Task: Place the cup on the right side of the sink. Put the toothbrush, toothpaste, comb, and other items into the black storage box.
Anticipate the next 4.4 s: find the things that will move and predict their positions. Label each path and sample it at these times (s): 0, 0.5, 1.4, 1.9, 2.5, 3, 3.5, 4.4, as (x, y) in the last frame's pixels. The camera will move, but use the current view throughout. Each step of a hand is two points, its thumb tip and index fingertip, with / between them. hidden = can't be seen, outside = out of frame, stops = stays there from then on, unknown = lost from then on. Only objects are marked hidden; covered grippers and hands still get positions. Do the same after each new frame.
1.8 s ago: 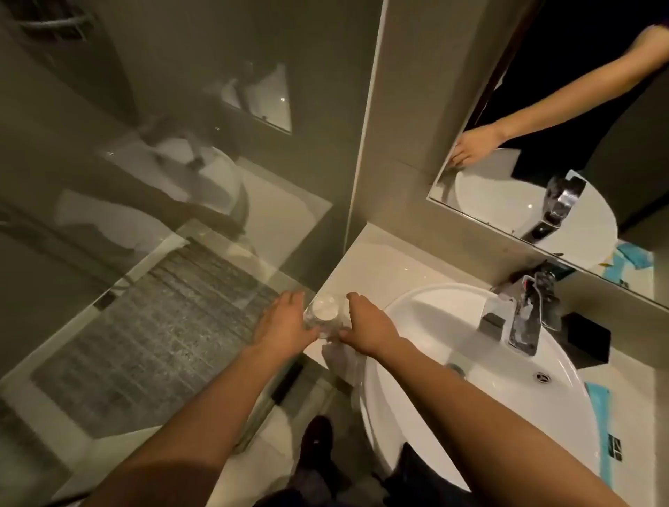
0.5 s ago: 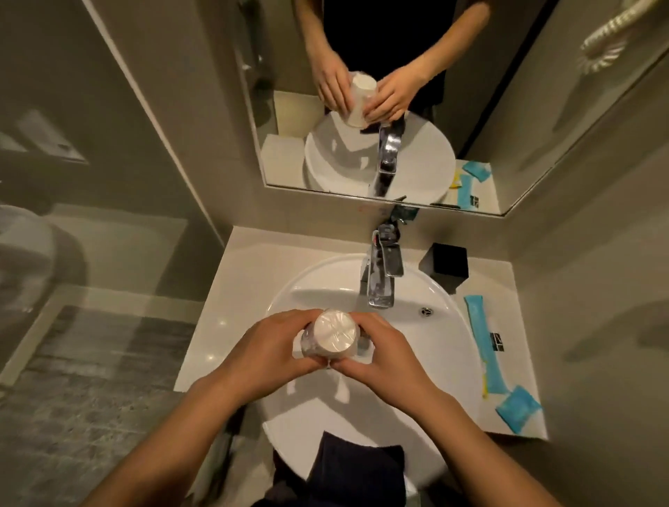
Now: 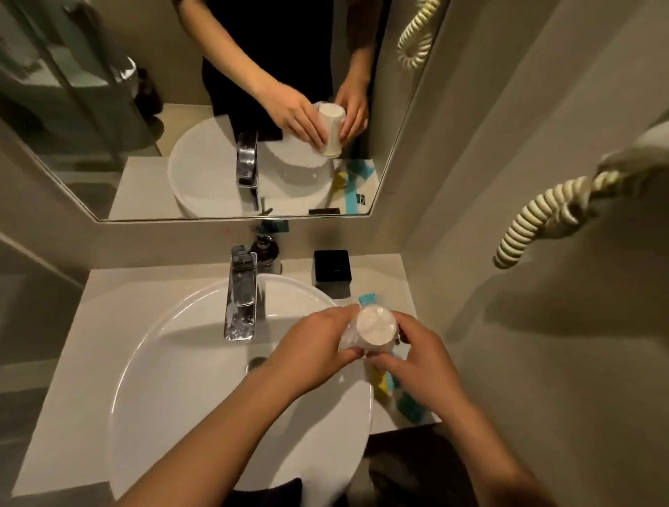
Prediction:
plastic-wrapped white cup: (374, 328) (404, 251) (397, 255) (388, 264) stops
long blue toothbrush packet: (369, 301) (369, 301) (369, 301) (369, 301) (374, 322) (375, 311) (365, 250) (327, 244)
left hand: (367, 351)/(368, 311) (391, 273)/(391, 256) (375, 266)/(378, 262) (340, 305)/(333, 282) (301, 309)/(281, 287) (300, 308)/(280, 287) (301, 310)/(281, 289) (308, 304)/(279, 285)
right hand: (364, 354)/(374, 313) (396, 275)/(402, 256) (391, 280)/(398, 271) (395, 317)/(403, 305) (369, 324)/(381, 320) (376, 321)/(384, 318) (379, 256)/(377, 263) (337, 249)/(336, 253)

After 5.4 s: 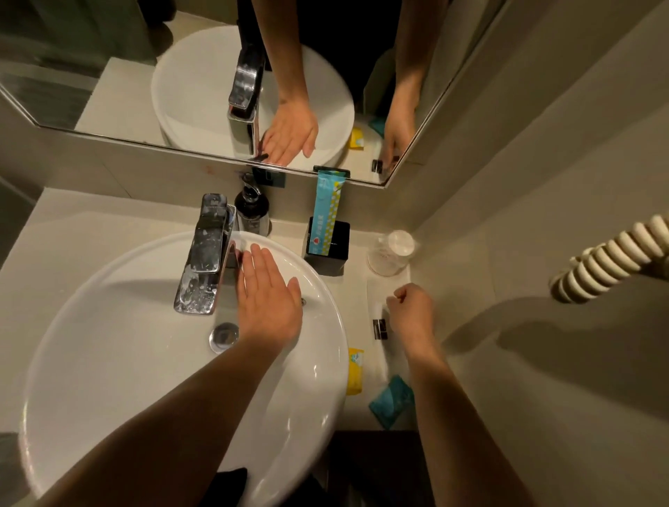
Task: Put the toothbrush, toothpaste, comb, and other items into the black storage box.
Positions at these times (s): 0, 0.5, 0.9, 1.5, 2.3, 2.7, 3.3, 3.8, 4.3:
white comb packet with black logo: (380, 328) (379, 328) (388, 223) (342, 215) stops
small yellow packet: (355, 371) (355, 371) (355, 371) (355, 371) (355, 371) (358, 357) (325, 232) (326, 241) (319, 248)
right hand: (395, 300)/(394, 300) (381, 325)/(388, 325) (387, 234)/(393, 239) (346, 230)/(350, 233) (368, 336)/(364, 334) (377, 338)/(369, 345) (346, 226)/(341, 229) (349, 232)/(343, 237) (337, 246)/(332, 243)

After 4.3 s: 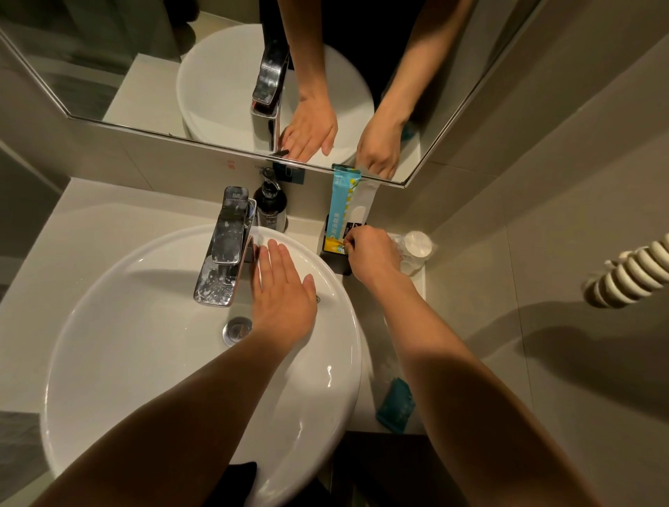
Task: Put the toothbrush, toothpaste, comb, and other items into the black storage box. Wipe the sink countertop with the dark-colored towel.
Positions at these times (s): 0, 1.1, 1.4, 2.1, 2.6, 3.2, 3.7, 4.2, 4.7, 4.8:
small blue square packet: (396, 406) (394, 408) (393, 397) (352, 230) (342, 248) hidden hidden hidden hidden hidden
dark navy towel: (234, 483) (234, 483) (234, 483) (234, 483) (234, 483) (234, 483) (234, 483) outside outside outside
left hand: (304, 275)/(277, 246) (304, 277)/(276, 248) (304, 278)/(276, 248) (306, 275)/(277, 246) (305, 274)/(276, 246) (306, 274)/(277, 245) (269, 329)/(265, 305) (171, 476)/(173, 460) (166, 469)/(164, 465) (146, 470)/(140, 482)
right hand: (353, 244)/(348, 241) (407, 395)/(415, 386) (413, 385)/(414, 380) (373, 221)/(365, 219) (356, 250)/(348, 249) (355, 243)/(352, 239) (305, 323)/(305, 317) (224, 489)/(248, 460) (221, 480)/(232, 477) (210, 474)/(222, 472)

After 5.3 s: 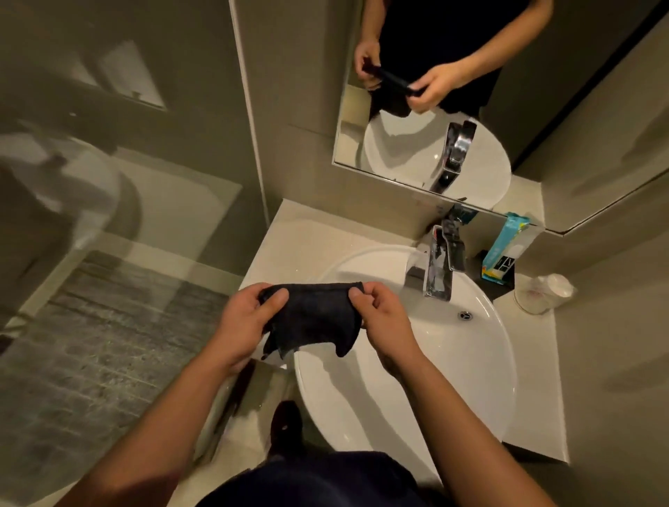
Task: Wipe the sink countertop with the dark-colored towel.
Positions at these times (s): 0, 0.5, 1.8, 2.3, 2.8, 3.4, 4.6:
dark navy towel: (311, 317) (284, 206) (298, 201) (287, 220) (262, 267) (245, 338) (316, 205)
left hand: (290, 293)/(290, 295) (273, 188)/(272, 197) (314, 224)/(294, 206) (290, 243)/(292, 226) (267, 290)/(271, 270) (246, 363)/(256, 348) (326, 222)/(334, 224)
right hand: (351, 291)/(350, 300) (329, 199)/(327, 207) (353, 258)/(384, 247) stops

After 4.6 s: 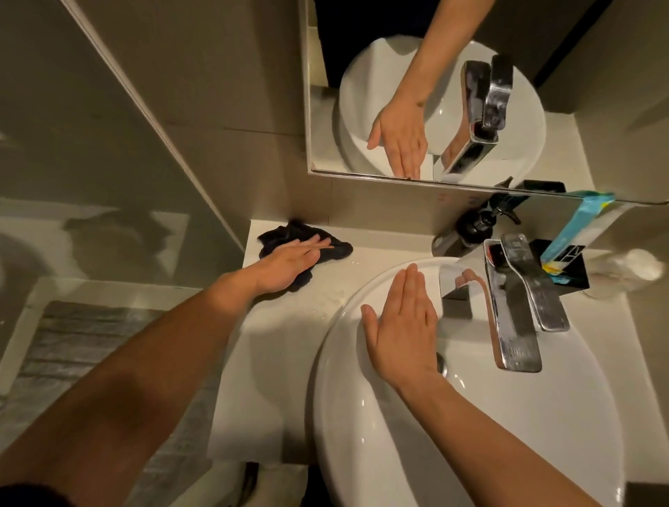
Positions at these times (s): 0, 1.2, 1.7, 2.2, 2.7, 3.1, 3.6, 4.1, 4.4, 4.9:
dark navy towel: (302, 247) (267, 479) (255, 390) (363, 241) (350, 252) (313, 279) (269, 373) (272, 459) outside outside
left hand: (319, 249)/(328, 242) (295, 502)/(311, 472) (228, 371)/(259, 378) (385, 255)/(390, 247) (369, 279)/(379, 275) (337, 308)/(349, 300) (300, 395)/(313, 376) (306, 485)/(313, 458) outside outside
right hand: (371, 305)/(406, 273) (372, 308)/(408, 276) (372, 307)/(408, 275) (372, 303)/(408, 268) (371, 305)/(407, 272) (373, 306)/(408, 273) (373, 308)/(409, 277) (373, 327)/(397, 290) (371, 477)/(362, 435) outside

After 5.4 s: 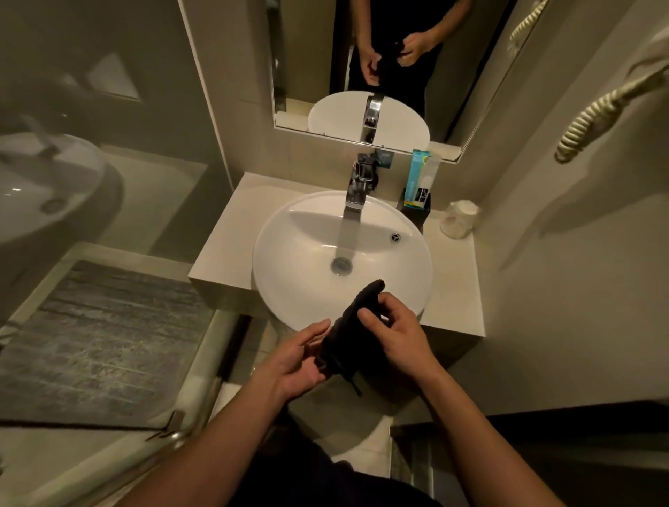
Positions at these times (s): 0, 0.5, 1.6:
dark navy towel: (353, 335) (348, 335) (337, 335)
left hand: (334, 325)/(346, 330) (319, 328)/(317, 308) (313, 347)/(317, 323)
right hand: (360, 308)/(359, 307) (378, 325)/(372, 321) (356, 341)/(360, 325)

